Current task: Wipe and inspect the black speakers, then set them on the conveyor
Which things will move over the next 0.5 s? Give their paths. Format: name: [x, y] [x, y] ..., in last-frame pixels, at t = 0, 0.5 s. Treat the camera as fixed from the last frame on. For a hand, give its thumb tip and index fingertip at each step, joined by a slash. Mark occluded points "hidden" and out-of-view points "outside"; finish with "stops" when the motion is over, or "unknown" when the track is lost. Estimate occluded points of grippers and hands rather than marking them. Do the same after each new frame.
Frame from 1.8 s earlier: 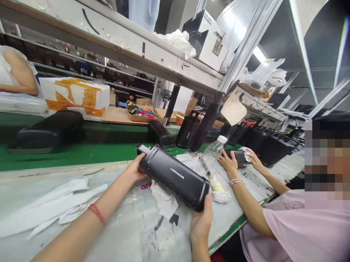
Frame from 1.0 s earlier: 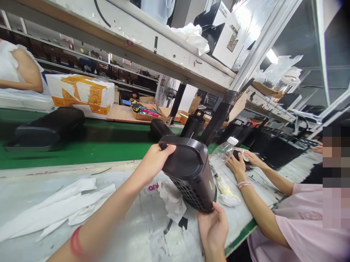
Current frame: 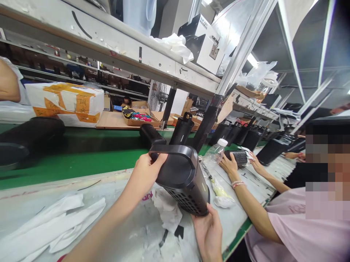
left hand: [169, 152]/[166, 164] [159, 148]/[158, 157]

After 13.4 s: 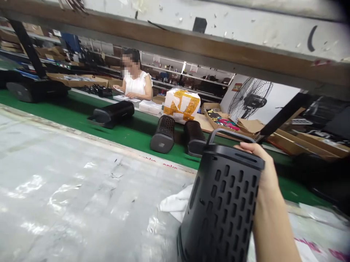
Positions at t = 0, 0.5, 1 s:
black Merkury speaker with handle: [221, 204] [213, 206] [194, 208]
right hand: [245, 144]/[254, 158] [243, 139]/[239, 147] [222, 151]/[208, 142]

